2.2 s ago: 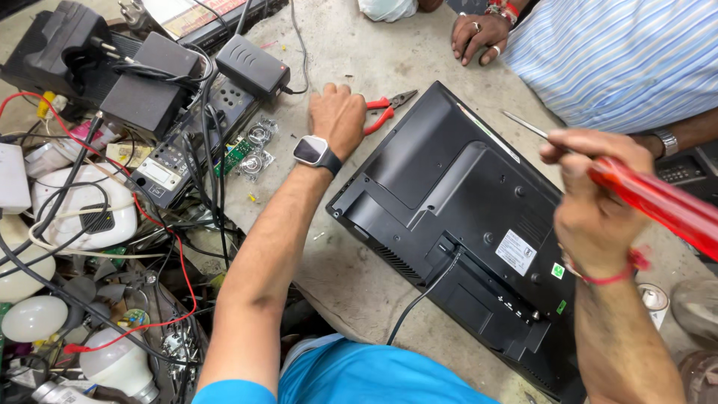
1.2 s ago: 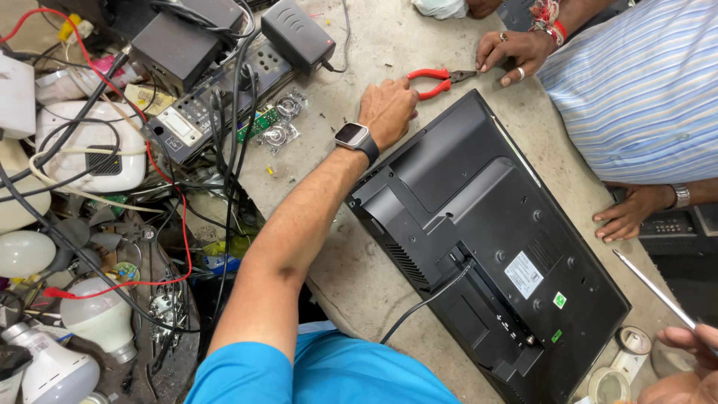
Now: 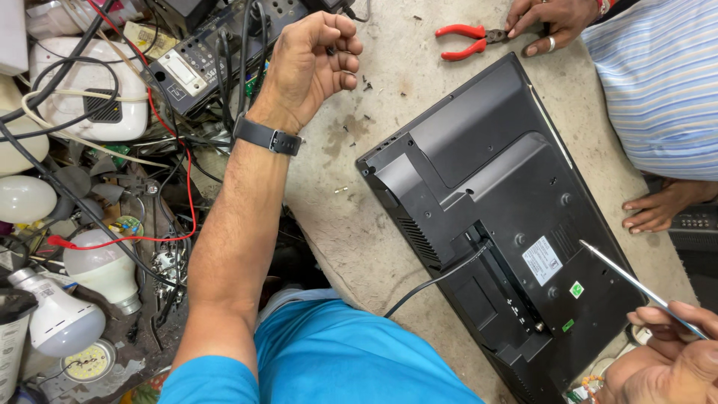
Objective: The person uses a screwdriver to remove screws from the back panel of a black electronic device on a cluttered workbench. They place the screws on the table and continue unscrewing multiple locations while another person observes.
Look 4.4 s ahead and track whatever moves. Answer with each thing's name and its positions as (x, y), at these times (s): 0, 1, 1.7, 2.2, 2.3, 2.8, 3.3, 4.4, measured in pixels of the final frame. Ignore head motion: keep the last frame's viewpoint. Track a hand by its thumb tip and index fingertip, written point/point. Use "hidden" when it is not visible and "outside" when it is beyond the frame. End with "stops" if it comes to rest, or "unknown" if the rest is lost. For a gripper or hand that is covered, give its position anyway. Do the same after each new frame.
red-handled screwdriver: (668, 310) (659, 306) (657, 304) (670, 310) (679, 320) (664, 319) (582, 262) (523, 270)
small black screw: hidden hidden hidden hidden hidden (368, 118) hidden (394, 218)
left hand: (333, 27)/(349, 36) (372, 87)/(360, 80) (372, 96)/(365, 96) (362, 76)/(351, 80) (363, 84)/(351, 86) (359, 100)/(364, 110) (378, 203)/(385, 214) (383, 203)/(388, 222)
right hand: (685, 333)/(654, 320) (664, 316)/(645, 303) (660, 306)/(644, 293) (665, 312)/(649, 300) (665, 313)/(650, 302) (653, 304)/(630, 289) (536, 256)/(564, 237) (466, 251)/(500, 240)

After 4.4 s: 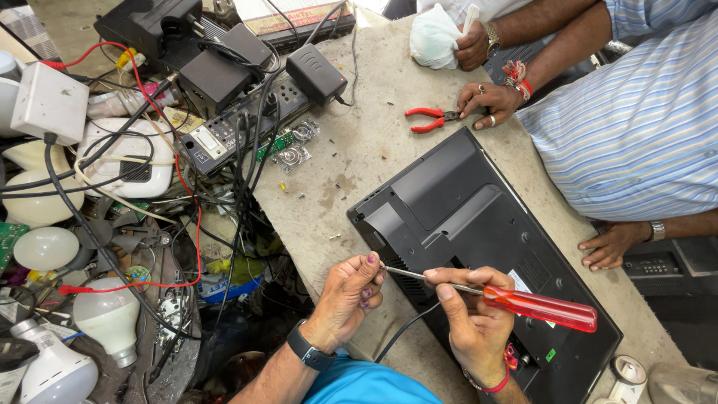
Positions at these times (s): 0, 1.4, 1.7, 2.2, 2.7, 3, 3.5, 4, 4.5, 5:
red-handled screwdriver: (494, 296) (442, 184) (416, 178) (406, 198) (399, 182) (401, 189) (397, 199) (390, 199) (396, 192) (399, 198)
small black screw: (383, 266) (346, 220) (344, 216) (342, 216) (340, 218) hidden hidden hidden hidden hidden
left hand: (373, 253)/(378, 271) (334, 232)/(326, 212) (338, 219)/(339, 210) (340, 216)/(338, 215) (341, 214)/(340, 212) (340, 216)/(338, 219) (345, 217)/(341, 211) (349, 216)/(347, 208) (346, 210)/(345, 198) (351, 211)/(351, 201)
right hand: (446, 286)/(472, 273) (382, 202)/(392, 199) (370, 199)/(377, 196) (362, 210)/(365, 206) (358, 211)/(364, 198) (365, 209)/(362, 201) (364, 211)/(367, 204) (362, 209)/(366, 203) (357, 200)/(359, 195) (360, 205)/(364, 197)

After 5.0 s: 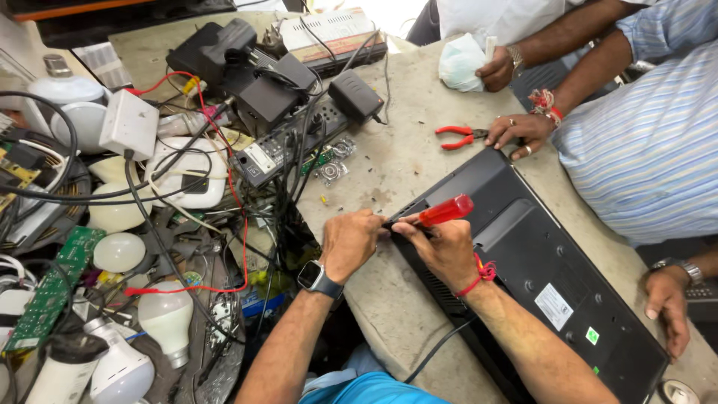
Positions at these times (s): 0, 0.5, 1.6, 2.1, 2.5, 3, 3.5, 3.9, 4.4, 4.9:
red-handled screwdriver: (426, 218) (419, 211) (488, 196) (476, 201) (473, 203) (479, 204) (487, 201) (504, 210) (494, 214) (498, 199)
small black screw: hidden hidden hidden (324, 232) (334, 231) (352, 233) (371, 234) (387, 235) (386, 239) (396, 237)
left hand: (378, 232)/(377, 223) (378, 229)/(376, 221) (314, 215)/(326, 207) (307, 220)/(331, 207) (324, 222)/(339, 208) (314, 180)/(330, 195) (310, 216)/(308, 212) (375, 227)/(383, 239) (381, 237)/(387, 242) (392, 236)/(398, 241)
right hand: (390, 226)/(393, 219) (393, 223)/(394, 217) (430, 207)/(440, 210) (423, 212)/(435, 210) (419, 215)/(430, 214) (426, 211)/(436, 212) (431, 208)/(439, 209) (446, 220)/(459, 210) (437, 227)/(448, 215) (445, 219)/(453, 210)

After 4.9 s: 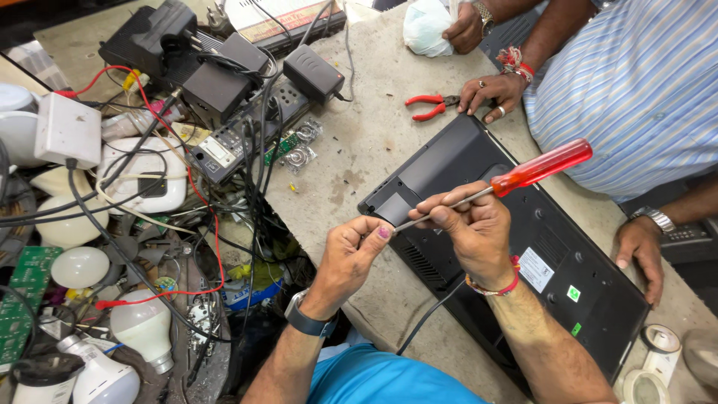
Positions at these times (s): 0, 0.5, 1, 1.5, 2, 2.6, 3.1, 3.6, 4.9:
red-handled screwdriver: (498, 186) (557, 190) (506, 164) (482, 183) (473, 212) (464, 189) (455, 181) (457, 179) outside
small black screw: (393, 231) (440, 210) (412, 192) (399, 190) (399, 198) hidden hidden hidden hidden
left hand: (388, 230)/(395, 234) (377, 131)/(406, 143) (385, 217)/(370, 204) (387, 220)/(375, 211) (386, 219)/(374, 209) (389, 216)/(378, 211) (400, 204)/(387, 197) (398, 203)/(383, 200) (369, 206)/(360, 203)
right hand: (443, 211)/(450, 201) (512, 190)/(520, 186) (466, 169)/(477, 170) (438, 189)/(449, 180) (426, 209)/(426, 204) (421, 193)/(420, 183) (425, 181)/(428, 177) (423, 186)/(425, 177) (551, 369)/(551, 362)

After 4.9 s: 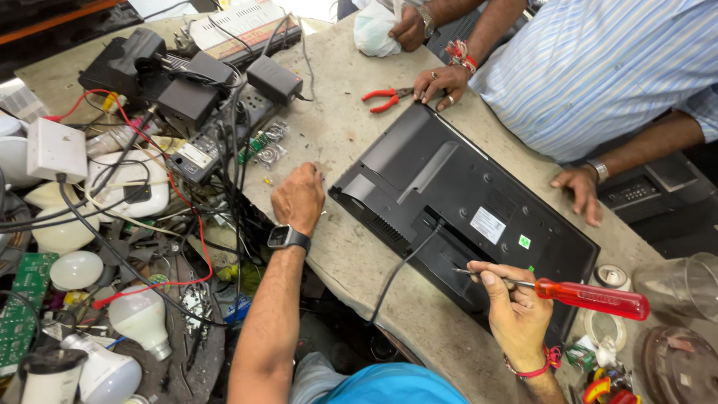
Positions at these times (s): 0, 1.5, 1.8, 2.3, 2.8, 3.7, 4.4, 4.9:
red-handled screwdriver: (542, 288) (506, 291) (488, 274) (485, 257) (467, 249) (463, 241) stops
small black screw: hidden hidden hidden (270, 138) (303, 172) (361, 233) (366, 235) (366, 239)
left hand: (320, 171)/(312, 170) (253, 135)/(251, 139) (276, 170)/(278, 168) (265, 139)/(268, 140) (308, 196)/(316, 210) (352, 237)/(361, 230) (358, 234)/(365, 236) (361, 236)/(368, 239)
right hand: (488, 269)/(489, 264) (452, 279)/(455, 277) (438, 265)/(440, 263) (436, 252)/(436, 247) (414, 245)/(415, 235) (408, 236)/(411, 225) stops

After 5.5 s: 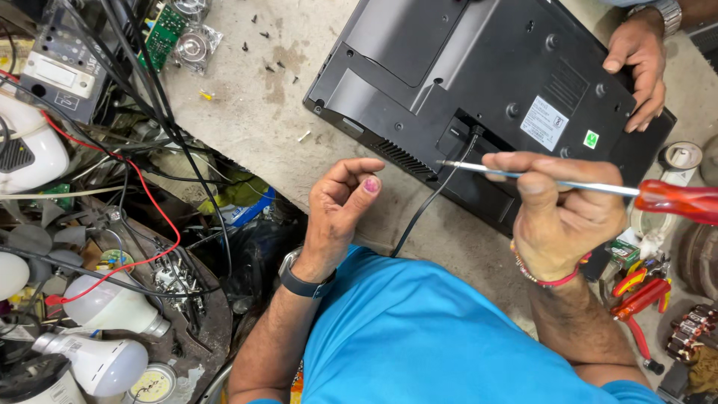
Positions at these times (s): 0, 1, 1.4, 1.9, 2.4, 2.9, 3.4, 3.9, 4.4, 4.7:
red-handled screwdriver: (634, 193) (567, 47) (544, 59) (531, 61) (524, 51) (511, 44) (563, 40) (554, 47) (547, 59) (542, 57)
small black screw: (441, 162) (432, 90) (434, 91) (431, 106) (432, 94) (419, 83) (423, 94) stops
left hand: (376, 183)/(380, 164) (379, 195)/(375, 184) (380, 194)/(375, 179) (384, 203)/(381, 194) (379, 193)/(375, 188) (374, 184)/(372, 177) (380, 198)/(377, 191) (371, 194)/(369, 177) (372, 191)/(371, 172) (379, 184)/(378, 167)
right hand: (534, 178)/(549, 166) (479, 59)/(496, 44) (458, 65)/(470, 51) (466, 82)/(467, 72) (453, 67)/(454, 53) (456, 59)/(457, 48) (469, 48)/(474, 53) (497, 54)/(508, 46) (492, 67)/(505, 55) (516, 58)/(523, 50)

